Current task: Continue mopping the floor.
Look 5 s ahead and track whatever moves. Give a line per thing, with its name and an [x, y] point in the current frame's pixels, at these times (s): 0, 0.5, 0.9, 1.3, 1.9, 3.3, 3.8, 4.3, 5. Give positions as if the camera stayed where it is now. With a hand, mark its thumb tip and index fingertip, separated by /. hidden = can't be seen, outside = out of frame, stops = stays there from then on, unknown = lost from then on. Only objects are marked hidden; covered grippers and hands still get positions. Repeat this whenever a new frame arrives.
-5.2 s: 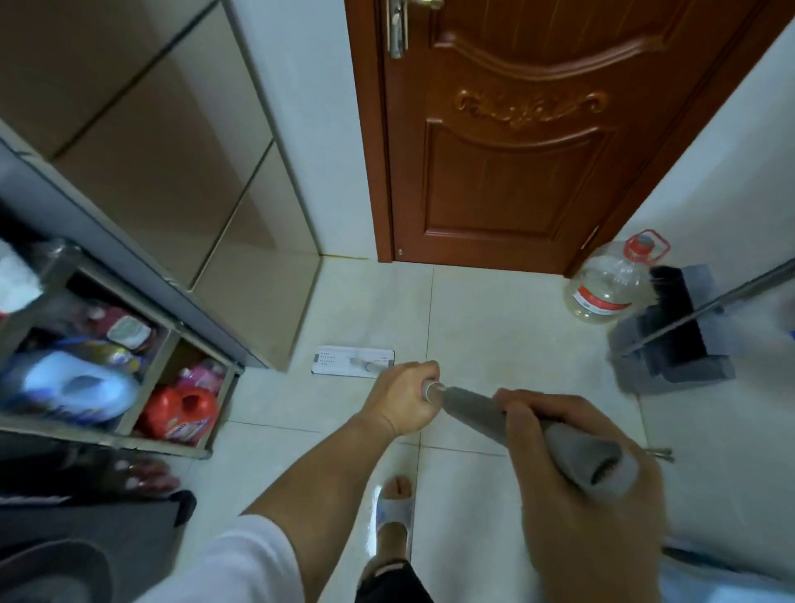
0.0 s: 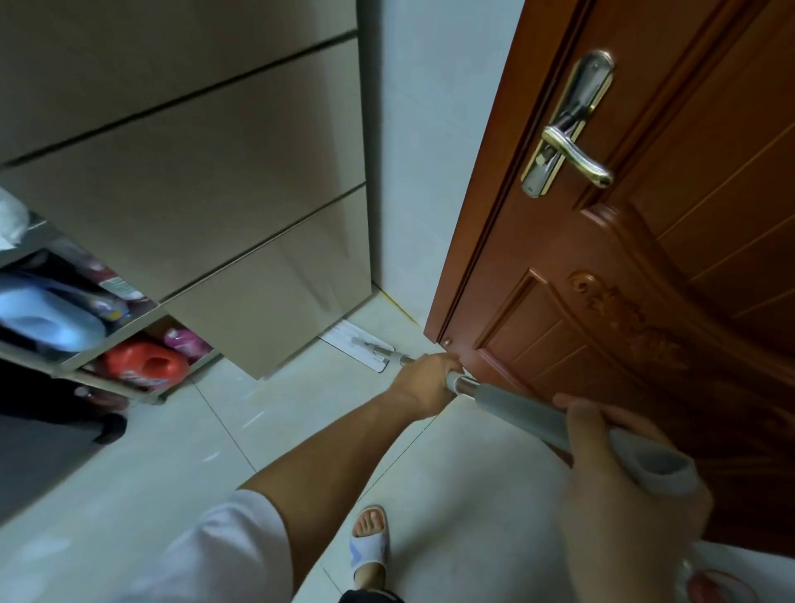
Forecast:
flat mop with gray grip and metal pole: [460, 383] [438, 382] [418, 381] outside outside outside outside outside outside

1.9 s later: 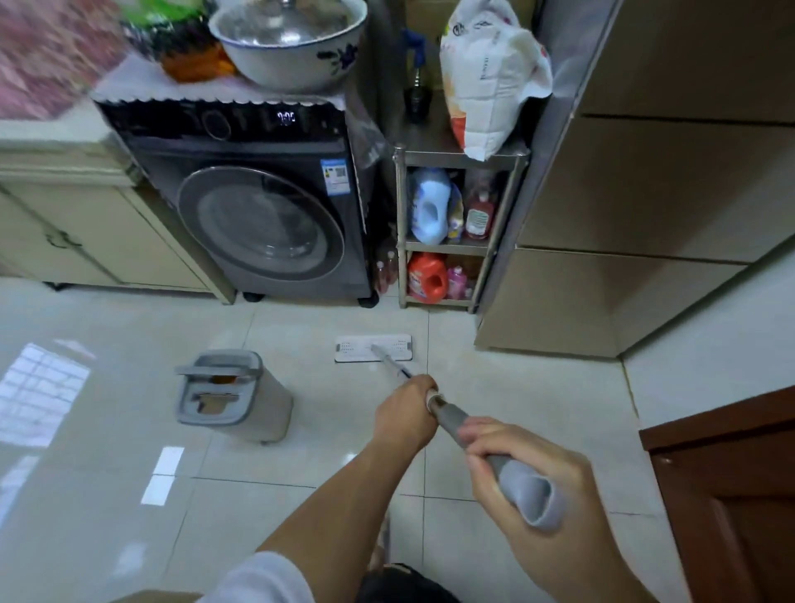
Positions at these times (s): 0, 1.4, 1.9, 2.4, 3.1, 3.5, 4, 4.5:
flat mop with gray grip and metal pole: [437, 405] outside [626, 565] [630, 517] outside [672, 601] [664, 508] [540, 405]
left hand: [431, 405]/[434, 397] outside [644, 562]/[627, 579] [574, 467]/[564, 472] [559, 596]/outside [591, 538]/[587, 563] [585, 467]/[575, 458] [515, 409]/[520, 405]
right hand: [468, 459]/[465, 454] outside unknown

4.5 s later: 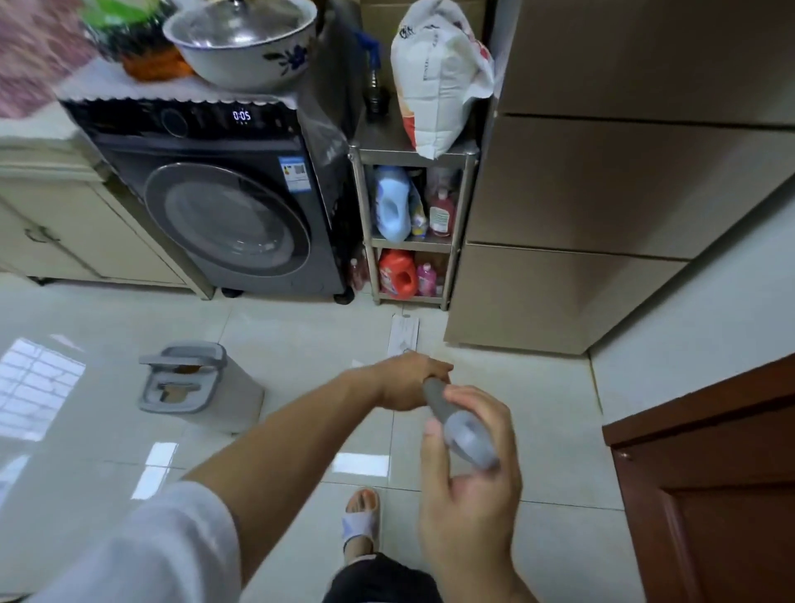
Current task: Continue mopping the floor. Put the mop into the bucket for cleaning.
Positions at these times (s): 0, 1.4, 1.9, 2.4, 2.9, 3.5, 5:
flat mop with gray grip and metal pole: [434, 389] [341, 253] [267, 286] [185, 196] [138, 254] [217, 185] outside
left hand: [432, 397]/[439, 393] [359, 284]/[356, 284] [293, 301]/[286, 296] [218, 223]/[219, 230] [157, 284]/[159, 268] [245, 214]/[246, 222] [5, 382]/[7, 380]
right hand: [431, 417]/[451, 390] [299, 187]/[302, 198] [269, 296]/[261, 292] [158, 157]/[145, 155] [132, 240]/[121, 236] [213, 133]/[199, 129] [190, 321]/[193, 324]

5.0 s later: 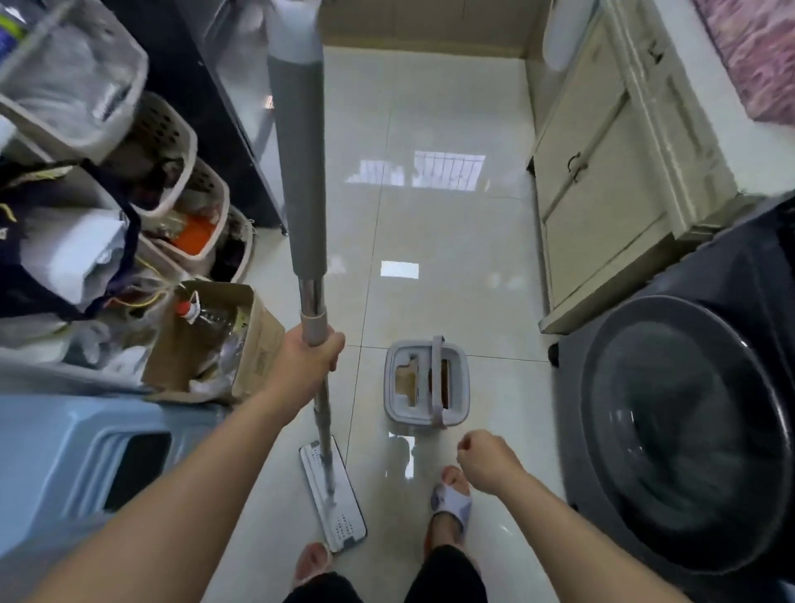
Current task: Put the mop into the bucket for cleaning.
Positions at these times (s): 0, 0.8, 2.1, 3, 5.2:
flat mop with gray grip and metal pole: [314, 317] [208, 363] outside [248, 134] [570, 60]
left hand: [339, 338]/[334, 349] [257, 365]/[255, 379] [133, 328]/[159, 465] unknown
right hand: [466, 454]/[460, 464] [489, 442]/[488, 434] [296, 454]/[286, 402] [464, 452]/[458, 435] [543, 59]/[571, 93]

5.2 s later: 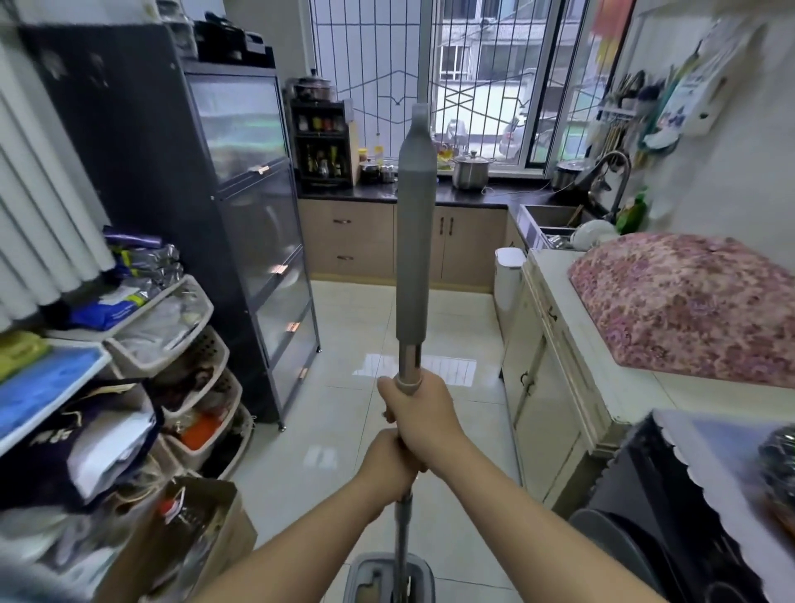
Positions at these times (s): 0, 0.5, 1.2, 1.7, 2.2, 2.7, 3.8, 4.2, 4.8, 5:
flat mop with gray grip and metal pole: [409, 373] [430, 238] [417, 385] [415, 423] [436, 297] [430, 384] [472, 214] [436, 388] [433, 340] [437, 414]
left hand: [406, 448]/[421, 453] [455, 270]/[462, 286] [415, 431]/[421, 431] [412, 465]/[424, 472] [466, 277]/[457, 303] [424, 430]/[434, 429] [518, 200]/[493, 214] [427, 447]/[436, 456] [447, 359]/[438, 377] [426, 481]/[434, 485]
right hand: [383, 382]/[394, 398] [389, 105]/[409, 134] [393, 352]/[401, 371] [393, 395]/[402, 418] [415, 162]/[440, 188] [408, 351]/[419, 368] [441, 59]/[475, 84] [411, 368]/[418, 385] [415, 247]/[428, 260] [410, 414]/[419, 434]

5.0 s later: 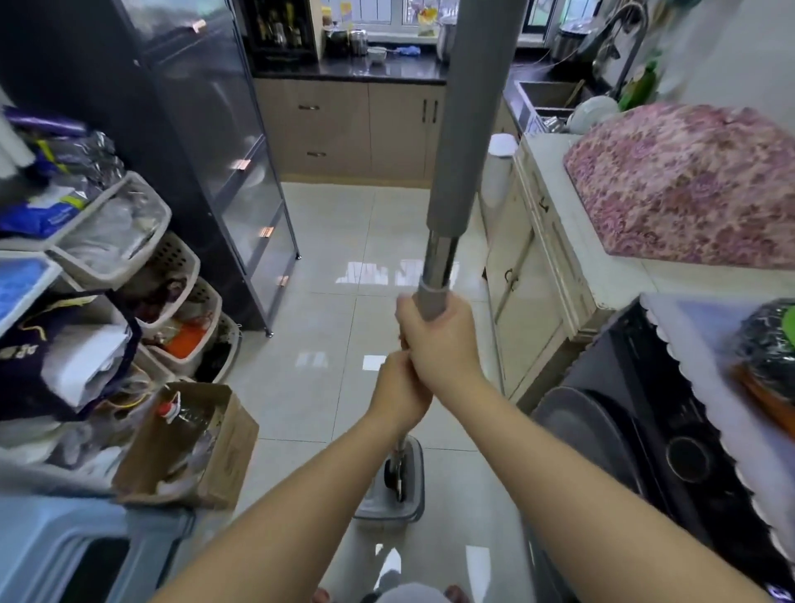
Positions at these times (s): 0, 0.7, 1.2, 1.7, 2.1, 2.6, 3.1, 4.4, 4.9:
flat mop with gray grip and metal pole: [431, 305] [432, 266] [422, 317] [396, 258] [410, 208] [377, 259] [305, 110] [333, 293] [294, 52]
left hand: [419, 371]/[428, 374] [423, 327]/[429, 339] [438, 356]/[430, 363] [413, 328]/[423, 340] [423, 237]/[432, 229] [371, 318]/[381, 318] [360, 144]/[357, 157] [354, 360]/[360, 359] [354, 101]/[353, 129]
right hand: [402, 305]/[413, 324] [410, 225]/[419, 243] [404, 254]/[407, 275] [358, 311]/[365, 312] [375, 142]/[382, 197] [339, 267]/[341, 301] outside [295, 274]/[312, 301] outside

